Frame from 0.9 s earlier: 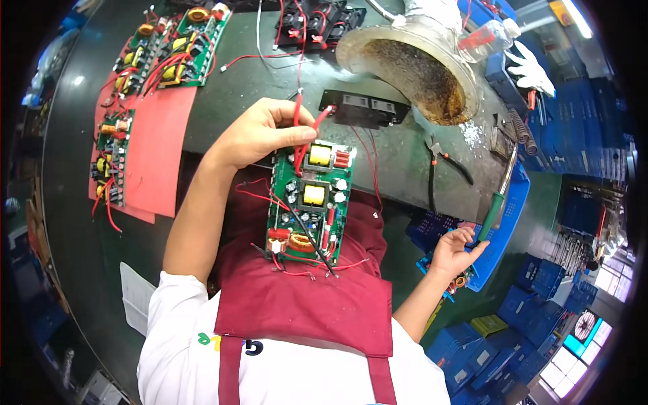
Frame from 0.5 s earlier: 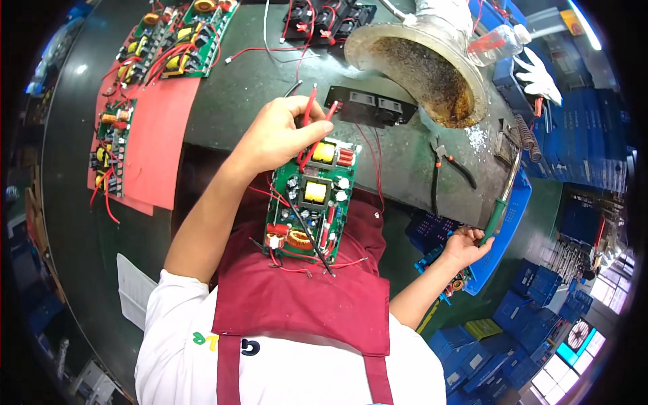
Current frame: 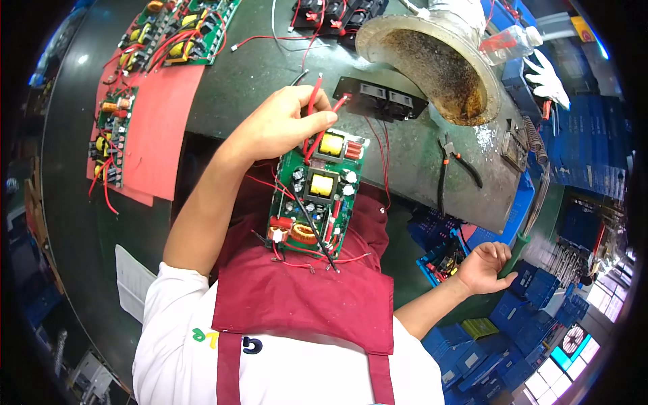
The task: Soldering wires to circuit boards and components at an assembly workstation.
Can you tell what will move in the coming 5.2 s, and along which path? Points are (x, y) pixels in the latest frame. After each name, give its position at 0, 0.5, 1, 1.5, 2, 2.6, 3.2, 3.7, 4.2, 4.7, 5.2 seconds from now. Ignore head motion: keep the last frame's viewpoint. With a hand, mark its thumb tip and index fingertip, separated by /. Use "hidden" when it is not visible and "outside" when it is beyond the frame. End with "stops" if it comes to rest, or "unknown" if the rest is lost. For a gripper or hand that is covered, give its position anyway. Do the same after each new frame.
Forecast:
green-handled soldering iron: (522, 241) (501, 241) (420, 216) (395, 193) (393, 186) (385, 189) (386, 190) (442, 124) (434, 93) stops
right hand: (517, 271)/(514, 253) (518, 272)/(512, 240) (421, 236)/(435, 218) (391, 210)/(408, 194) (386, 197)/(402, 188) (379, 198)/(395, 189) (380, 202)/(396, 192) (417, 142)/(424, 130) (410, 114)/(421, 100) stops

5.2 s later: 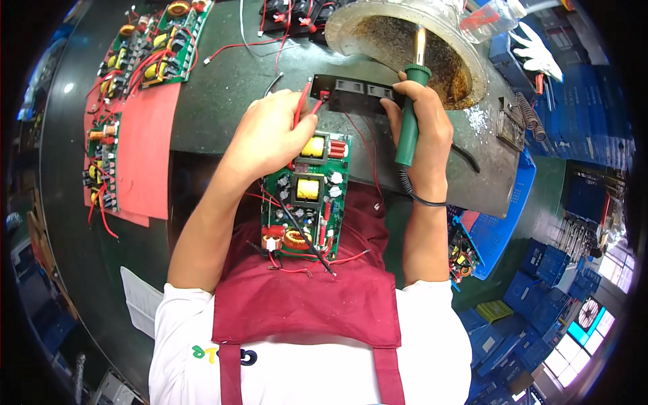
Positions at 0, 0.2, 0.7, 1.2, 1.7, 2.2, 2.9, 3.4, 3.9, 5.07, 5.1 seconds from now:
green-handled soldering iron: (417, 77) (418, 78) (417, 78) (417, 78) (427, 88) (486, 156) (375, 52) (327, 51) (329, 54) (490, 111) (509, 131)
left hand: (312, 118)/(299, 119) (312, 118)/(298, 118) (313, 119)/(302, 118) (303, 109)/(297, 101) (319, 111)/(316, 105) (318, 109)/(314, 107) (318, 111)/(310, 114) stops
right hand: (389, 103)/(402, 87) (390, 103)/(403, 87) (390, 102)/(403, 86) (390, 104)/(402, 88) (399, 111)/(411, 93) (515, 162)/(505, 135) (366, 23)/(370, 27) (323, 11)/(353, 46) outside/(350, 24) (505, 95)/(502, 81) (533, 125)/(531, 107)

